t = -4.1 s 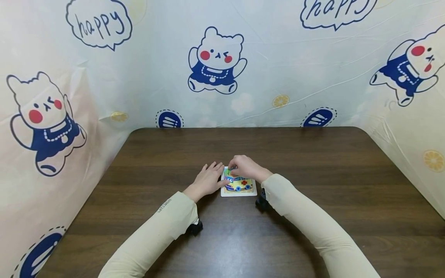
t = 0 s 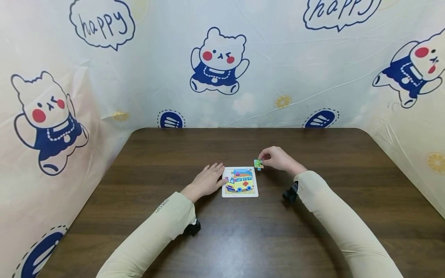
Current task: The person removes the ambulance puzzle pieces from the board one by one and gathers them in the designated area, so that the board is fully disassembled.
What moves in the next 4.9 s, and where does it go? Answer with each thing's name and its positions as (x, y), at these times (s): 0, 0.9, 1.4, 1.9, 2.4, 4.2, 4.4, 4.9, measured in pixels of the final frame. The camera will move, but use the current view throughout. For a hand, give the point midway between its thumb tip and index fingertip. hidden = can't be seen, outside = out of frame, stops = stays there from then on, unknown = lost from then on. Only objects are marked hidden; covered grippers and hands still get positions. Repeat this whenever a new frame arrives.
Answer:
green corner puzzle piece: (258, 164) (265, 169) stops
right hand: (254, 163) (261, 168) (261, 168) (261, 167) (257, 162) (229, 174) stops

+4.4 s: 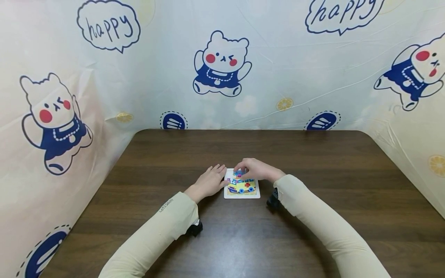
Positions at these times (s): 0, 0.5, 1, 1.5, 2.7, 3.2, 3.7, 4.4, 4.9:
blue and red edge puzzle piece: (240, 174) (240, 173) (240, 172) (240, 172) (242, 169) (250, 164) (264, 163) (276, 167) (279, 170)
right hand: (230, 177) (229, 178) (229, 177) (232, 175) (235, 171) (244, 166) (259, 166) (272, 169) (274, 172)

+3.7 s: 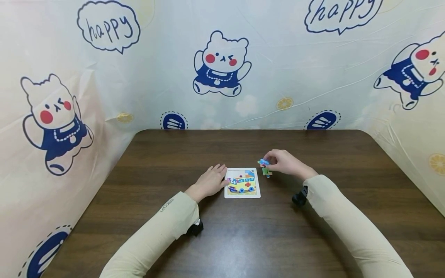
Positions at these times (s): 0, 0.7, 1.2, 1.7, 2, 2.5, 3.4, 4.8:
blue and red edge puzzle piece: (264, 163) (276, 166) (279, 170) (279, 170) (280, 171) (280, 171) (280, 171) hidden
right hand: (259, 165) (272, 169) (274, 172) (275, 172) (275, 172) (274, 169) (262, 164) (241, 177)

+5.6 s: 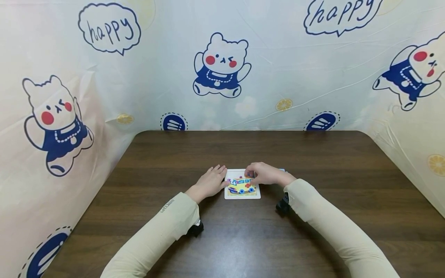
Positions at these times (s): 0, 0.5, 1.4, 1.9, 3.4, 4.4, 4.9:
blue corner puzzle piece: (250, 175) (251, 173) (251, 172) (254, 170) (279, 166) (294, 171) (294, 172)
right hand: (241, 181) (240, 181) (241, 175) (244, 173) (272, 167) (288, 171) (289, 172)

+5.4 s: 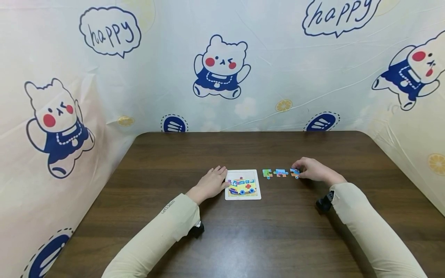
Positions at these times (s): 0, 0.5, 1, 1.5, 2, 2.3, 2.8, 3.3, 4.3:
right hand: (290, 173) (287, 170) (273, 168) (250, 173) (234, 181) (229, 184) stops

